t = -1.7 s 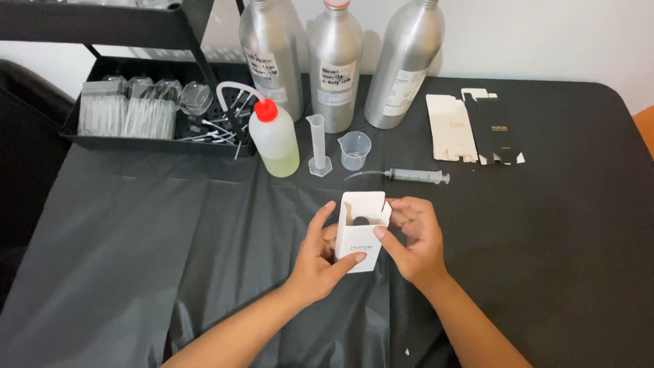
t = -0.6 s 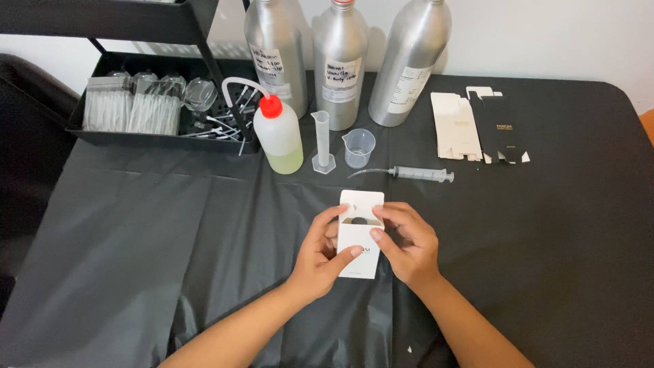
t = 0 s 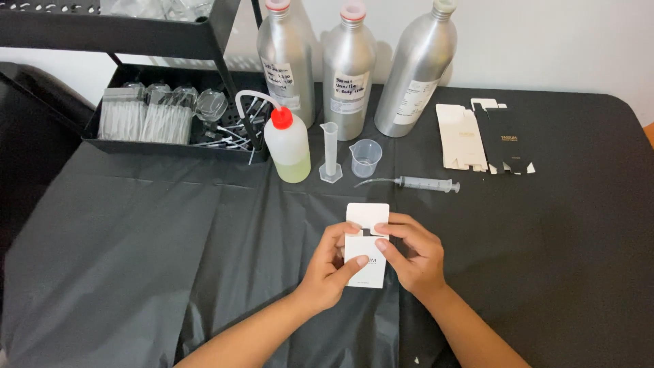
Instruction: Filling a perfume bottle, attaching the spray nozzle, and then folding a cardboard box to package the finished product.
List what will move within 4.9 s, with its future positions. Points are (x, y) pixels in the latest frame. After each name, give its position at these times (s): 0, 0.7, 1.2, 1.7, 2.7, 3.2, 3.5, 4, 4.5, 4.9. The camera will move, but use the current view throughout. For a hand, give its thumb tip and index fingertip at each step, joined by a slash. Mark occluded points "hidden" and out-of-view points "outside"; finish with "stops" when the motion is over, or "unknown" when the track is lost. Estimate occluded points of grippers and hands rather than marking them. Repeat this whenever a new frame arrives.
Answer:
right hand: (381, 240)/(378, 230) (379, 239)/(373, 231) (381, 238)/(395, 200) (381, 236)/(371, 230) (388, 235)/(383, 207) (385, 232)/(381, 230) (375, 244)/(375, 223) (386, 237)/(380, 220) (388, 245)/(379, 238) (382, 255)/(378, 247)

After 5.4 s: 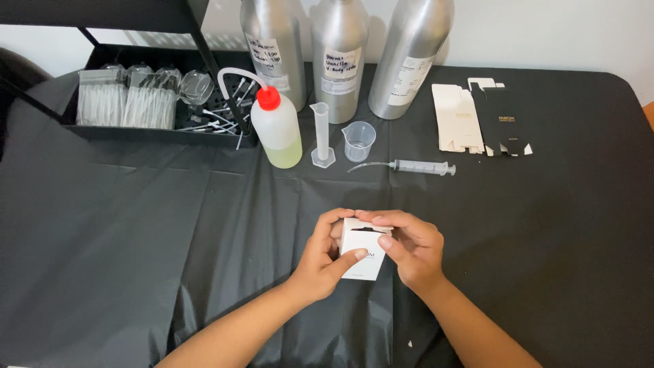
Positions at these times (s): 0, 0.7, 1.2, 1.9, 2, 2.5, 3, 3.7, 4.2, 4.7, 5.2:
left hand: (363, 251)/(355, 216) (365, 254)/(357, 220) (367, 256)/(357, 221) (367, 254)/(357, 220) (368, 255)/(357, 219) (362, 250)/(357, 220) (364, 254)/(363, 225) (360, 251)/(358, 229) (361, 250)/(360, 226) (360, 250)/(360, 225) (358, 249)/(356, 229)
right hand: (380, 237)/(374, 224) (380, 225)/(370, 221) (376, 223)/(369, 216) (375, 225)/(368, 221) (374, 228)/(369, 223) (375, 229)/(370, 225) (373, 235)/(369, 228) (363, 229)/(359, 225) stops

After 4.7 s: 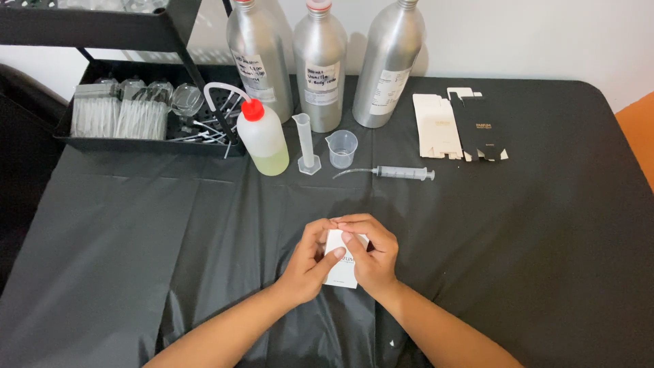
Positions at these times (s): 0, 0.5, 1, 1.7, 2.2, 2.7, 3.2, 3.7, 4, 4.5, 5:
white perfume box: (344, 259) (345, 257) (347, 255) (344, 257) (342, 251) (342, 245) stops
flat black cardboard box: (477, 125) (477, 125) (477, 125) (477, 125) (477, 125) (477, 125) (477, 125) (482, 114) (491, 141) (480, 120) (476, 117)
left hand: (341, 250)/(340, 227) (340, 251)/(338, 231) (340, 250)/(337, 228) (339, 251)/(337, 236) (337, 248)/(331, 226) (338, 247)/(327, 213) stops
right hand: (345, 231)/(338, 229) (345, 232)/(340, 227) (351, 237)/(354, 230) (348, 240)/(351, 237) (346, 239)/(349, 234) (382, 191)/(376, 183) (457, 133)/(497, 112) (481, 121)/(521, 107) (492, 149)/(512, 142) (476, 126)/(489, 131) (473, 127)/(495, 129)

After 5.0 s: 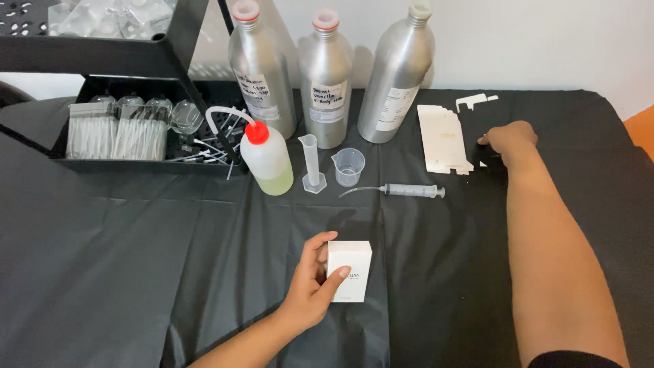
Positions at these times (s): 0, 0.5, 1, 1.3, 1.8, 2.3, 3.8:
flat black cardboard box: (485, 133) (511, 174) (489, 288) stops
flat cream cardboard box: (442, 139) (442, 139) (442, 139) (442, 139) (449, 129) (430, 271) (436, 283)
right hand: (481, 140)/(503, 142) (521, 176)/(535, 157) (497, 280)/(520, 267) (454, 153)/(484, 144) (456, 133)/(461, 130) (452, 271)/(453, 249) (384, 279)/(395, 233)

